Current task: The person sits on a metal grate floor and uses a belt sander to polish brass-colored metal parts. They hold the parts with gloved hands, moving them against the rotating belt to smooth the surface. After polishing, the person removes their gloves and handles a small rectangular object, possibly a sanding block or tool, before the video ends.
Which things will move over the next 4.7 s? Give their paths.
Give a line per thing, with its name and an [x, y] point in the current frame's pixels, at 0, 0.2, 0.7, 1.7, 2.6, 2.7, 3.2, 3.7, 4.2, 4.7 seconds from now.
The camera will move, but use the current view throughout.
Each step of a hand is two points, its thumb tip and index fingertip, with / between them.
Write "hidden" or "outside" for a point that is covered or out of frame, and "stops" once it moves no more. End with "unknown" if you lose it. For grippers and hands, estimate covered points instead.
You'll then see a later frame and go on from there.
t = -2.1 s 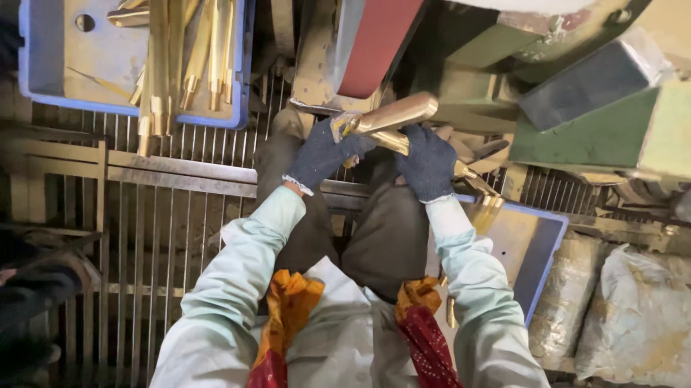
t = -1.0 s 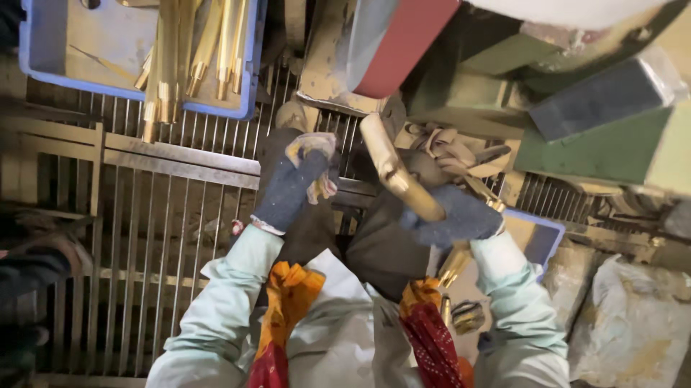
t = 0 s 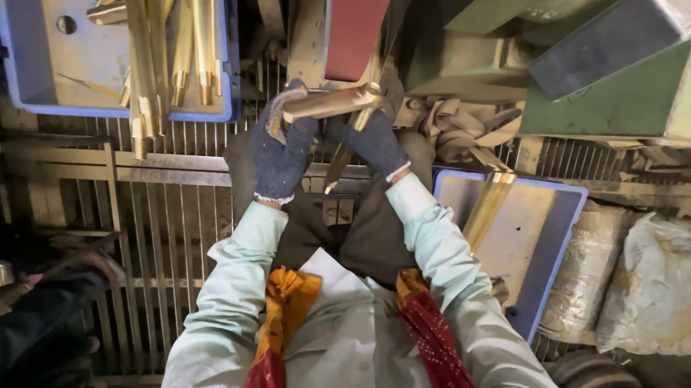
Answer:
L-shaped brass lever handle: [354, 116] [355, 118] [356, 126] [406, 151] [376, 107] [395, 111] [386, 113] [379, 114] [374, 117] [370, 124]
small stained folded rag: [283, 111] [280, 101] [302, 117] [341, 140] [324, 123] [343, 123] [329, 122] [321, 123] stops
left hand: [310, 116]/[303, 95] [304, 99]/[300, 86] [290, 82]/[299, 94] [367, 156]/[376, 125] [324, 100]/[332, 101] [345, 95]/[340, 92] [327, 103]/[330, 97] [317, 99]/[318, 107] [317, 101]/[320, 104] [315, 96]/[318, 98]
right hand: [333, 125]/[337, 113] [333, 130]/[334, 127] [335, 129]/[338, 126] [394, 158]/[404, 143] [359, 125]/[361, 128] [377, 129]/[380, 125] [360, 125]/[363, 123] [351, 126]/[355, 121] [352, 125]/[354, 116] [351, 126]/[351, 117]

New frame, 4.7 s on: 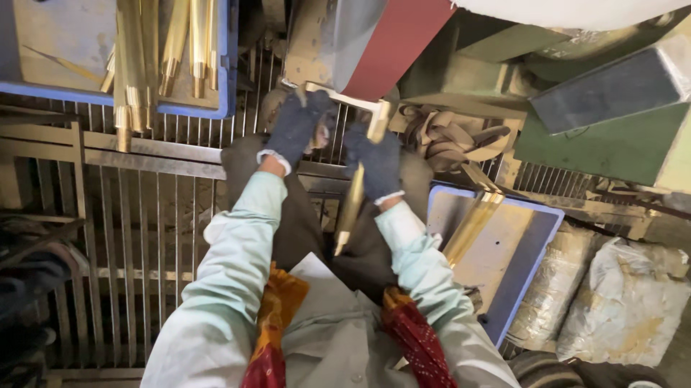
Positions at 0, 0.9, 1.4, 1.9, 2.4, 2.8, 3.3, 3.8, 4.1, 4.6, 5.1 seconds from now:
L-shaped brass lever handle: [374, 138] [379, 140] [396, 144] [385, 263] [384, 294] [276, 217] [266, 130] [266, 99] [269, 95] [267, 128] [269, 195]
small stained folded rag: [321, 127] [327, 129] [344, 133] [345, 210] [332, 264] [269, 206] [278, 151] [282, 126] [285, 121] [285, 149] [271, 206]
left hand: [319, 104]/[321, 105] [331, 97]/[332, 109] [352, 101]/[354, 111] [367, 233]/[382, 201] [333, 264]/[346, 251] [262, 213]/[274, 201] [262, 125]/[269, 112] [268, 86]/[271, 75] [271, 80]/[277, 72] [271, 121]/[278, 110] [262, 189]/[269, 179]
right hand: [355, 140]/[355, 130] [359, 143]/[359, 135] [379, 147]/[379, 138] [360, 281]/[376, 259] [472, 287]/[428, 254] [382, 160]/[349, 163] [344, 111]/[344, 93] [324, 105]/[321, 93] [320, 100]/[323, 90] [355, 104]/[344, 96] [364, 143]/[337, 139]

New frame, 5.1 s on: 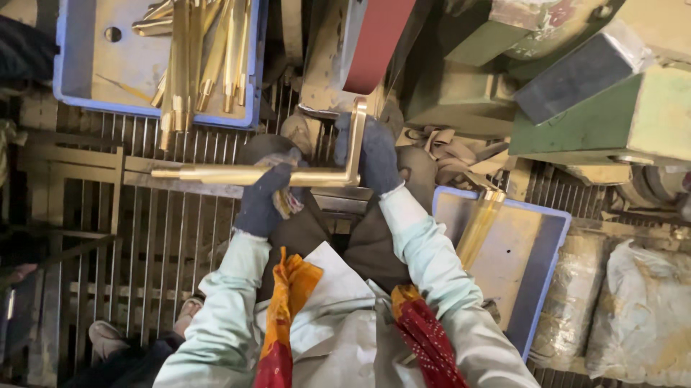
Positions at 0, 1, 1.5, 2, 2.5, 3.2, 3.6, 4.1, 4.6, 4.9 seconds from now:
L-shaped brass lever handle: [283, 176] [240, 155] [152, 74] [176, 59] [136, 48] stops
L-shaped brass lever handle: [475, 223] [475, 223] [479, 213] [478, 213] [485, 235] [410, 158] [392, 115] [388, 122] [403, 181] [379, 174]
small stained folded rag: [285, 192] [257, 177] [192, 83] [217, 55] [231, 117] [354, 145] [350, 108] [351, 116] [320, 148] [325, 177]
left hand: [278, 175]/[284, 168] [254, 144]/[265, 139] [134, 54]/[139, 43] [170, 31]/[181, 21] [198, 87]/[228, 94] [377, 166]/[379, 136] [372, 112]/[369, 103] [371, 108]/[371, 115] [324, 151]/[334, 144] [326, 183]/[328, 151]
right hand: [365, 124]/[342, 124] [407, 173]/[399, 161] [454, 220]/[487, 214] [455, 224]/[474, 222] [448, 214]/[448, 211] [394, 154]/[400, 140] [390, 123]/[400, 113] [386, 141]/[386, 126] [406, 214]/[392, 213] [389, 204]/[387, 185]

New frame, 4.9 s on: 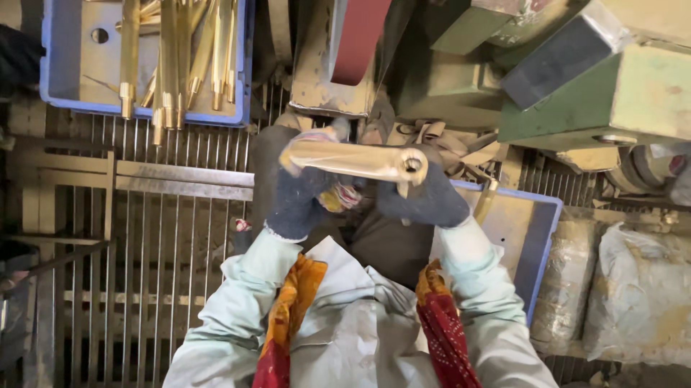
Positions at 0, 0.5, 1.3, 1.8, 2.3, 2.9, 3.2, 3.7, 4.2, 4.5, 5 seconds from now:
L-shaped brass lever handle: [373, 164] [358, 112] [355, 115] [369, 119] [391, 143] [375, 97] [373, 99] [368, 98] [365, 101] [387, 106] [390, 111]
small stained folded rag: [320, 167] [296, 107] [312, 112] [310, 121] [341, 124] [326, 117] [325, 119] [319, 114] [316, 115] [339, 117] [342, 121]
left hand: [321, 172]/[322, 142] [323, 114]/[314, 91] [305, 83]/[309, 88] [306, 101]/[311, 92] [359, 139]/[366, 116] [328, 94]/[328, 98] [326, 100]/[326, 95] [320, 89]/[318, 83] [319, 86]/[322, 94] [340, 90]/[341, 98] [342, 96]/[344, 99]
right hand: [384, 192]/[382, 174] [331, 131]/[339, 114] [337, 123]/[341, 125] [349, 143]/[356, 137] [383, 158]/[398, 144] [360, 116]/[364, 123] [356, 116]/[360, 125] [347, 113]/[352, 120] [344, 117]/[348, 119] [366, 120]/[372, 122] [371, 121]/[373, 122]

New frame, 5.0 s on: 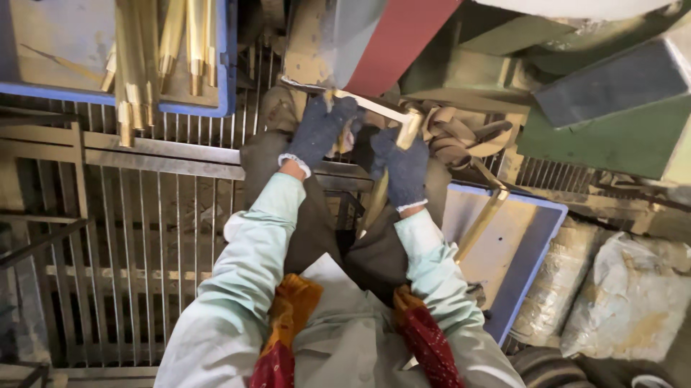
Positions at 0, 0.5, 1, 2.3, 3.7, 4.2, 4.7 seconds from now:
L-shaped brass lever handle: [405, 135] [403, 137] [402, 142] [389, 302] [267, 132] [267, 101] [270, 99]
small stained folded rag: [347, 131] [347, 128] [345, 130] [344, 224] [279, 153] [285, 128] [289, 129]
left hand: [349, 104]/[350, 104] [352, 95]/[349, 89] [351, 100]/[351, 107] [367, 258]/[386, 220] [262, 129]/[270, 115] [270, 85]/[275, 77] [277, 86]/[280, 76]
right hand: [381, 139]/[382, 138] [379, 140]/[385, 137] [379, 138]/[381, 139] [367, 279]/[383, 265] [360, 108]/[350, 101] [321, 110]/[326, 93] [322, 110]/[327, 89]

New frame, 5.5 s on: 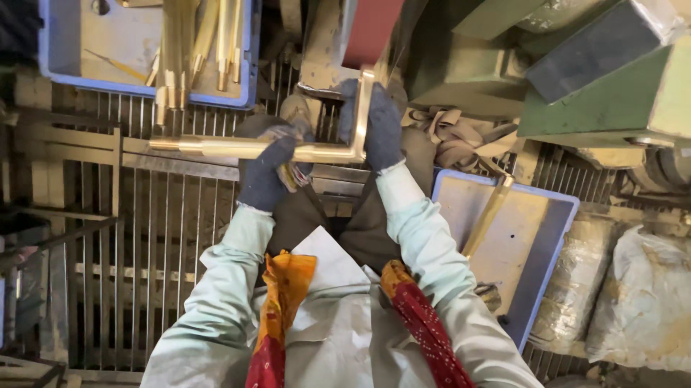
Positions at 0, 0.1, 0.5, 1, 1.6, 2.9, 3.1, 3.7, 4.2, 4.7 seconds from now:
L-shaped brass lever handle: [286, 151] [284, 145] [283, 137] [193, 113] [179, 7] [202, 16] stops
L-shaped brass lever handle: [489, 213] [489, 213] [489, 213] [486, 213] [483, 213] [415, 147] [410, 118] [401, 96] [415, 113] [385, 169]
small stained folded rag: [289, 167] [290, 164] [293, 151] [230, 137] [213, 14] [351, 129] [353, 105] [353, 87] [351, 100] [313, 155]
left hand: [281, 151]/[289, 141] [275, 143]/[282, 131] [281, 126]/[285, 115] [207, 94]/[211, 91] outside [372, 147]/[379, 118] [375, 115]/[380, 94] [375, 86]/[375, 82] [366, 100]/[368, 106] [325, 168]/[324, 133]
right hand: [377, 85]/[347, 90] [370, 82]/[344, 89] [361, 91]/[346, 93] [467, 150]/[466, 143] [468, 210]/[472, 212] [413, 161]/[422, 142] [415, 131]/[424, 117] [410, 123]/[418, 97] [414, 144]/[407, 139] [393, 205]/[394, 188]

